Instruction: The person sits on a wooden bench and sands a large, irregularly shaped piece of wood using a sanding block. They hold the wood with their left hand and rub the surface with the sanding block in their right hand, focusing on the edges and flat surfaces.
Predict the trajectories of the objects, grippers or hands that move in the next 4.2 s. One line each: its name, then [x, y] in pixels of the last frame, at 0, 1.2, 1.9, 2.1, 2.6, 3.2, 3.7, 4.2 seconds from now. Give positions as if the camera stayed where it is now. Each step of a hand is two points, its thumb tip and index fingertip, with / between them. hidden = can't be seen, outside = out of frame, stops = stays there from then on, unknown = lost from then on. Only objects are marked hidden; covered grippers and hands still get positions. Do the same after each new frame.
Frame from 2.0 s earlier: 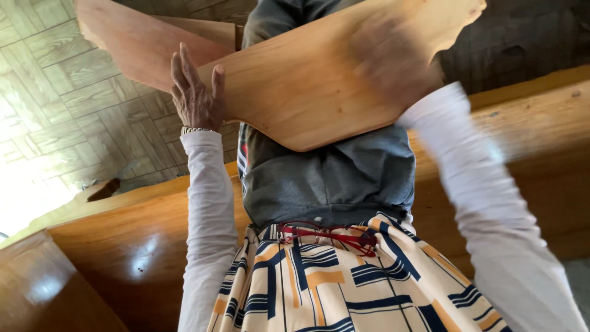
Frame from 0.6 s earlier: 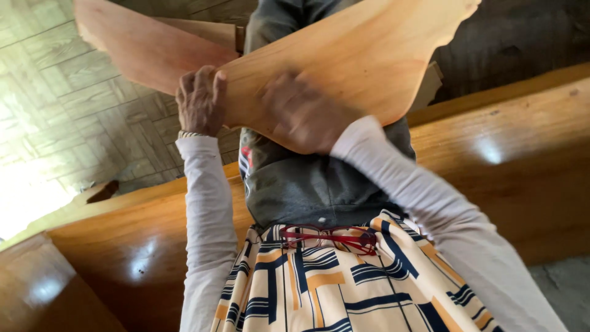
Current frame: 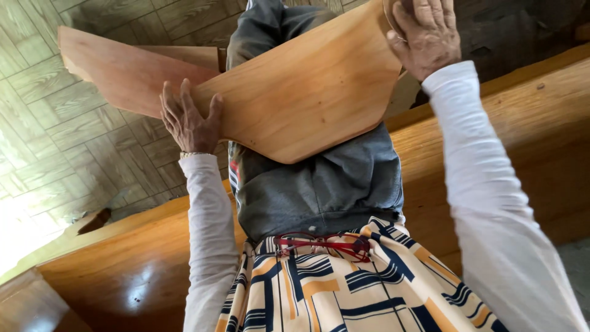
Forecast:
large shaped light wooden board: [309, 90] [308, 93] [296, 94] [296, 94] [309, 91] [303, 92] [309, 87] [307, 89]
folded sandpaper piece: [398, 17] [392, 34] [362, 37] [361, 38] [207, 116] [390, 30] [198, 118] [407, 18]
left hand: [218, 97]/[186, 81] [193, 93]/[176, 75] [185, 95]/[171, 76] [178, 98]/[169, 77] [172, 99]/[174, 90] [169, 89]/[166, 83] [133, 113]/[151, 97] [241, 94]/[211, 71]
right hand: [388, 37]/[394, 7] [373, 53]/[372, 17] [343, 56]/[353, 30] [340, 55]/[350, 29] [263, 121]/[272, 117] [319, 55]/[324, 30] [199, 153]/[182, 135] [389, 24]/outside

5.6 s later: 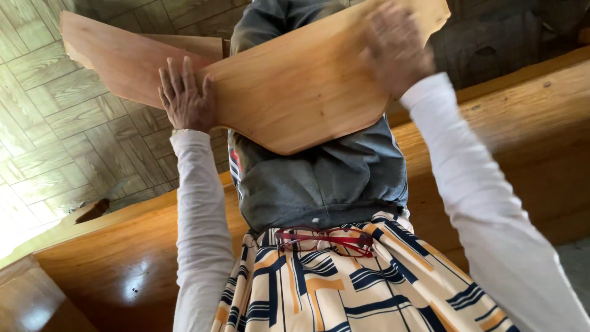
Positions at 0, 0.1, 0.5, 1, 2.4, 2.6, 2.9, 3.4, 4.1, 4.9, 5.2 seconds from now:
large shaped light wooden board: [304, 81] [303, 82] [314, 73] [304, 81] [306, 85] [313, 81] [315, 77] [308, 84] [305, 84] [312, 78] [314, 77]
folded sandpaper piece: [387, 26] [342, 55] [282, 120] [409, 2] [328, 24] [233, 66] [231, 65] [419, 16] [408, 29] [193, 78] [220, 108]
left hand: [210, 75]/[185, 57] [207, 74]/[185, 56] [210, 79]/[193, 60] [212, 81]/[189, 62] [189, 91]/[167, 79] [159, 114]/[151, 105] [190, 87]/[181, 70] [240, 71]/[214, 48] [206, 73]/[184, 57] [132, 83]/[149, 67] [170, 73]/[169, 67]
right hand: [369, 53]/[371, 16] [324, 84]/[320, 51] [279, 168]/[258, 143] [383, 12]/outside [310, 59]/[311, 28] [226, 107]/[217, 84] [230, 75]/[225, 68] [392, 21]/[404, 4] [391, 48]/[391, 21] [197, 116]/[177, 89] [224, 149]/[201, 127]

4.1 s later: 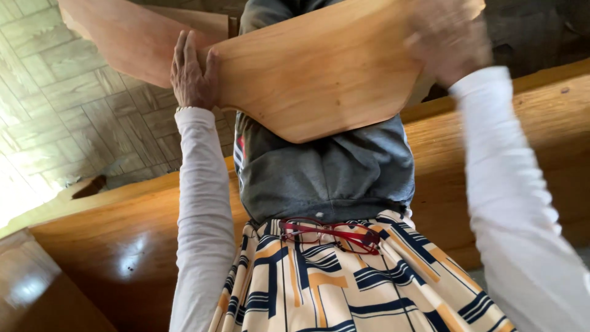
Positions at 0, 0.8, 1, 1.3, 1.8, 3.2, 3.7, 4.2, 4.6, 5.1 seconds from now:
large shaped light wooden board: [318, 70] [327, 65] [329, 63] [321, 68] [333, 64] [306, 68] [306, 68] [306, 61] [307, 62] [331, 58]
folded sandpaper piece: [433, 18] [201, 57] [228, 91] [382, 30] [313, 86] outside [282, 5] [207, 84] [271, 105] [176, 53]
left hand: [214, 52]/[191, 33] [136, 58]/[154, 42] [177, 50]/[175, 43] [253, 46]/[235, 24] [267, 39]/[255, 18] [183, 43]/[178, 53] [162, 66]/[131, 43] [122, 96]/[147, 59] [112, 90]/[137, 48] [123, 92]/[119, 63]
right hand: [413, 38]/[415, 8] [203, 98]/[183, 67] [231, 135]/[207, 110] [362, 63]/[359, 32] [299, 124]/[291, 92] outside [269, 59]/[258, 17] [207, 135]/[176, 107] [268, 160]/[242, 127] [192, 122]/[155, 86]

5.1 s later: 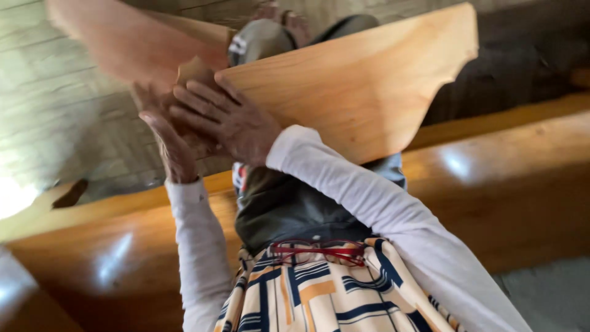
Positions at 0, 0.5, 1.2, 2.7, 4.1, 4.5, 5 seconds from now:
large shaped light wooden board: [341, 92] [327, 102] [331, 94] [325, 102] [322, 103] [338, 98] [327, 95]
folded sandpaper piece: [195, 81] [445, 32] [337, 111] [436, 36] [449, 37] [265, 61] [331, 130]
left hand: [142, 118]/[136, 86] [268, 94]/[223, 57] [263, 81]/[229, 46] [248, 73]/[224, 45] [238, 105]/[203, 73] [183, 112]/[158, 75] [183, 109]/[174, 71]
right hand: [205, 145]/[174, 112] [413, 55]/[426, 16] [325, 161]/[319, 131] [413, 61]/[427, 24] [426, 42]/[445, 17] [252, 114]/[238, 78] [318, 186]/[303, 151]

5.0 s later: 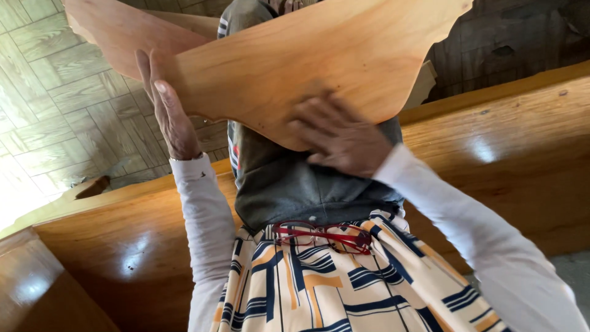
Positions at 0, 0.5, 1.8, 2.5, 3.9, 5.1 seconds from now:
large shaped light wooden board: [309, 66] [315, 65] [327, 68] [315, 74] [322, 64] [335, 43]
folded sandpaper piece: [315, 103] [246, 116] [205, 61] [440, 4] [280, 56] [565, 6]
left hand: [157, 83]/[151, 48] [147, 86]/[159, 47] [145, 90]/[129, 57] [209, 67]/[184, 45] [295, 125]/[298, 122] [310, 89]/[287, 40]
right hand: [304, 163]/[287, 127] [248, 170]/[226, 137] [207, 110]/[180, 80] outside [275, 90]/[261, 56] outside

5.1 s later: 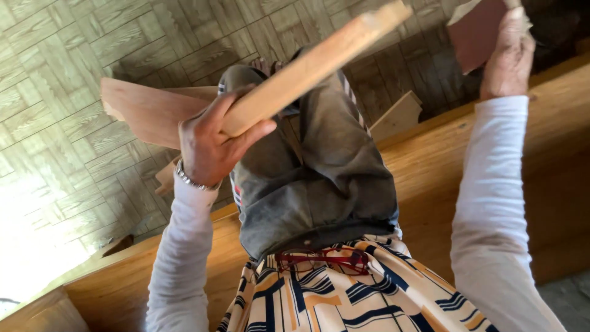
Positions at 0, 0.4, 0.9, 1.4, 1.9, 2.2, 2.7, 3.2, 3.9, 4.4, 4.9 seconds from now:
large shaped light wooden board: [286, 90] [258, 98] [268, 95] [265, 113] [262, 120] [266, 119] [263, 124] [267, 118] [292, 101] [302, 98] [303, 97]
folded sandpaper piece: [478, 35] [334, 26] [240, 65] [364, 50] [270, 123] [353, 74] [320, 86] [274, 142] [295, 98] [380, 35] [382, 32]
left hand: [274, 126]/[249, 93] [256, 115]/[228, 93] [250, 135]/[220, 95] [271, 128]/[245, 109] [264, 135]/[246, 118] [278, 136]/[250, 118] [275, 140]/[249, 119] [274, 154]/[258, 132] [275, 125]/[257, 112] [291, 127]/[264, 107] [291, 133]/[265, 111]
right hand: [519, 10]/outside [332, 46]/outside [227, 127]/[205, 91] [380, 72]/[338, 40] [284, 138]/[244, 132] [365, 91]/[326, 66] [322, 111]/[296, 95] [297, 151]/[248, 148] [301, 114]/[271, 109] [375, 55]/[371, 21] [380, 56]/[377, 25]

